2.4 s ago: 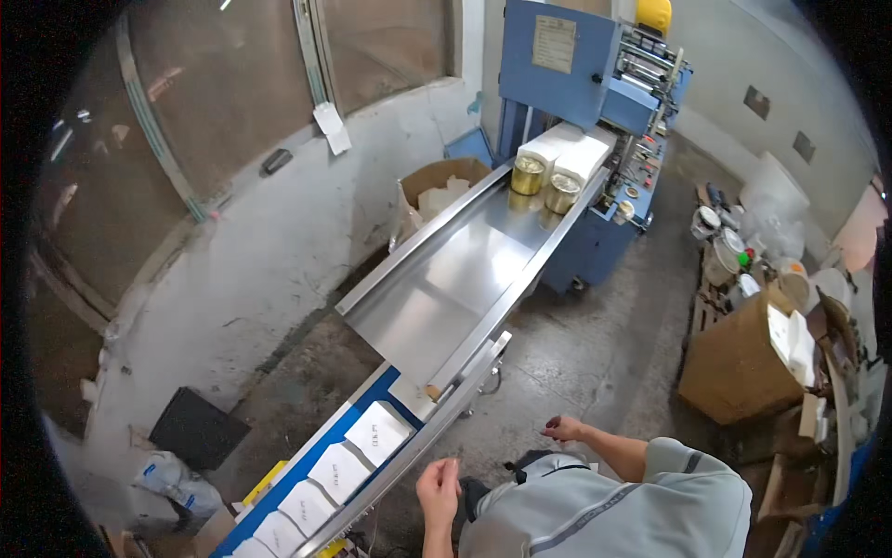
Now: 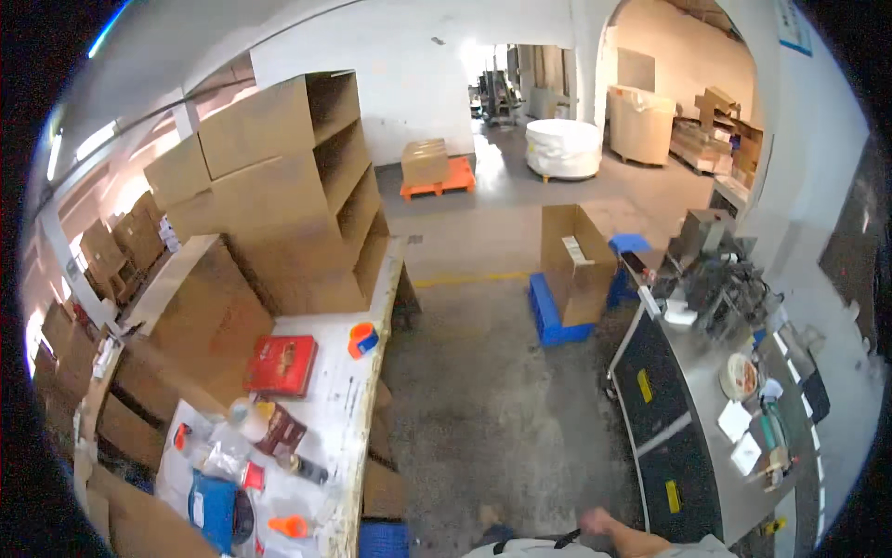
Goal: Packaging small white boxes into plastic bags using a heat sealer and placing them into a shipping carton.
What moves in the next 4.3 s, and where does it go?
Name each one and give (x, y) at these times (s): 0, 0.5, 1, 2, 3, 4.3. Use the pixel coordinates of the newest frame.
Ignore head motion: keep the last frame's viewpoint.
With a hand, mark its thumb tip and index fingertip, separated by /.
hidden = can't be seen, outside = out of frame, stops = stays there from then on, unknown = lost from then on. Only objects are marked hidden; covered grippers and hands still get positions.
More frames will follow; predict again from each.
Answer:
left hand: (460, 555)/(453, 548) (458, 365)/(456, 369) (479, 270)/(481, 272) (503, 168)/(506, 168) (561, 157)/(562, 161) (638, 196)/(639, 201)
right hand: (584, 527)/(587, 524) (561, 443)/(561, 447) (531, 312)/(533, 314) (525, 206)/(527, 209) (571, 201)/(568, 209) (607, 239)/(601, 245)

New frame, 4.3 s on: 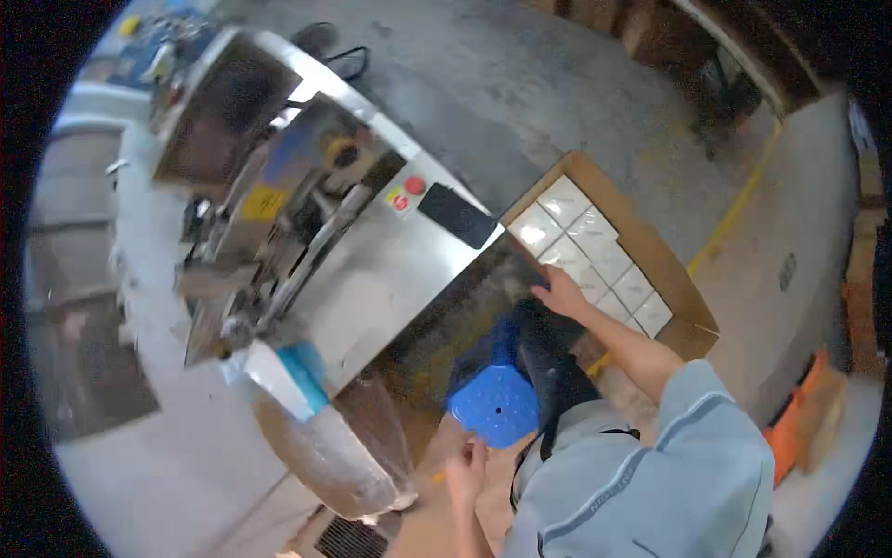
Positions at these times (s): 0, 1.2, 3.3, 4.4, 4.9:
clear plastic bag: hidden hidden hidden (270, 358) (362, 364)
left hand: (485, 441)/(479, 434) (416, 339)/(412, 345) (396, 387)/(406, 388) (255, 361)/(253, 366) (355, 380)/(354, 373)
right hand: (539, 289)/(546, 274) (544, 258)/(560, 247) (513, 297)/(518, 299) (454, 226)/(476, 194) (378, 377)/(362, 346)

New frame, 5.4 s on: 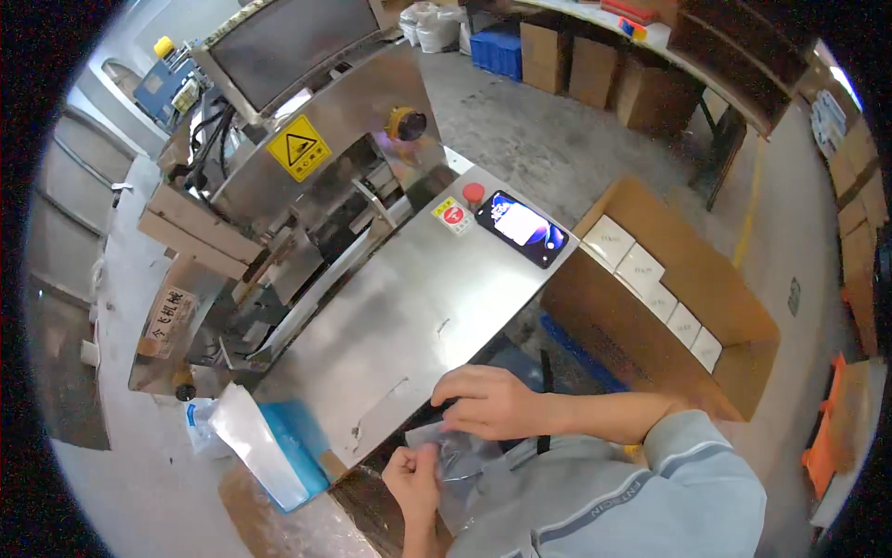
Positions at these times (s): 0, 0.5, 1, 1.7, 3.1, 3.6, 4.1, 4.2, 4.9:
clear plastic bag: (457, 455) (460, 438) (446, 425) (422, 394) (415, 399) (340, 316) (317, 293) (323, 297) (339, 310)
left hand: (433, 445)/(432, 464) (420, 431)/(404, 419) (432, 432)/(427, 422) (399, 434)/(388, 436) (409, 423)/(400, 417) (308, 313)/(313, 320) (315, 303)/(291, 294) (386, 339)/(353, 327) (409, 367)/(372, 360)
right hand: (453, 429)/(460, 418) (469, 426)/(466, 419) (468, 421)/(472, 410) (521, 280)/(523, 263) (459, 410)/(455, 399) (356, 278)/(363, 275) (337, 294)/(326, 272) (336, 293)/(320, 264) (323, 286)/(313, 262)

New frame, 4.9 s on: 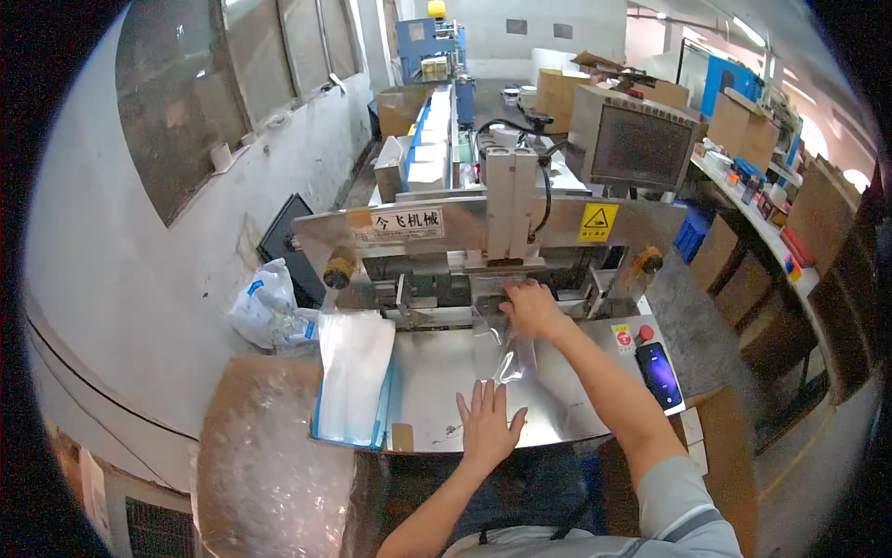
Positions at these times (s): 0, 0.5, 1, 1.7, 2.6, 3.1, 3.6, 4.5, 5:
white square pack: hidden (504, 337) (504, 337) (521, 352) (574, 415) (729, 470) (690, 509) hidden hidden
left hand: (527, 412)/(503, 387) (505, 403)/(470, 381) (503, 402)/(470, 379) (504, 367)/(496, 358) (551, 438)/(528, 407) (456, 312)/(447, 308) (447, 300)/(451, 300) (304, 378)/(293, 363) (326, 331)/(325, 330)
right hand: (508, 309)/(512, 287) (513, 300)/(520, 289) (552, 366)/(554, 347) (543, 357)/(552, 330) (587, 449)/(609, 411) (741, 475)/(737, 475) (703, 510)/(690, 515) (705, 407)/(712, 393) (639, 407)/(654, 374)

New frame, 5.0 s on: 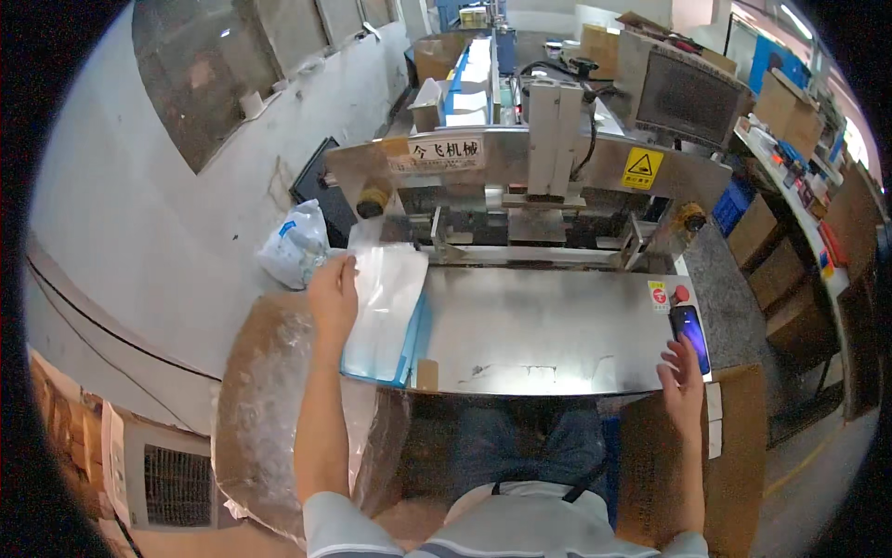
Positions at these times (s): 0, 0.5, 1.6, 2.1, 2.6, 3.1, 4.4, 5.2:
clear plastic bag: (376, 272) (555, 412) (536, 328) (521, 268) (534, 279) (533, 279) hidden hidden
white square pack: hidden hidden hidden hidden hidden hidden (531, 280) (594, 370)
left hand: (353, 264)/(352, 264) (537, 399)/(533, 396) (519, 291)/(512, 300) (522, 240)/(512, 227) (559, 360)/(540, 331) (549, 355)/(525, 327) (508, 292)/(486, 284) (570, 338)/(558, 312)
right hand: (665, 368)/(683, 336) (572, 392)/(574, 387) (575, 296)/(575, 298) (535, 263)/(539, 240) (538, 264)/(545, 237) (541, 243)/(547, 226) (574, 298)/(577, 285) (624, 361)/(616, 347)

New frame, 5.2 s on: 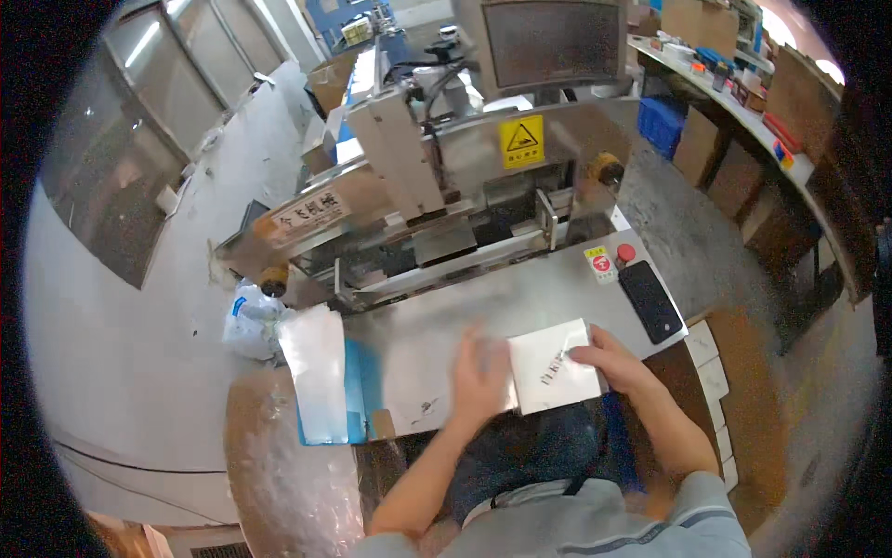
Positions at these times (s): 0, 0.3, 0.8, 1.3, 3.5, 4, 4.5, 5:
white square pack: (552, 367) (707, 373) (739, 430) (706, 410) hidden hidden hidden hidden
clear plastic bag: hidden hidden hidden hidden (520, 434) (473, 324) (463, 264) (464, 294)
left hand: (508, 349)/(488, 324) (450, 283)/(436, 290) (457, 312)/(448, 303) (232, 439)/(226, 427) (496, 444)/(492, 437) (444, 285)/(442, 294) (456, 277)/(439, 260) (502, 372)/(474, 349)
right hand: (577, 353)/(569, 336) (732, 379)/(734, 359) (752, 436)/(747, 437) (707, 434)/(713, 440) (551, 436)/(552, 433) (501, 280)/(503, 280) (469, 271)/(468, 244) (466, 273)/(466, 239)

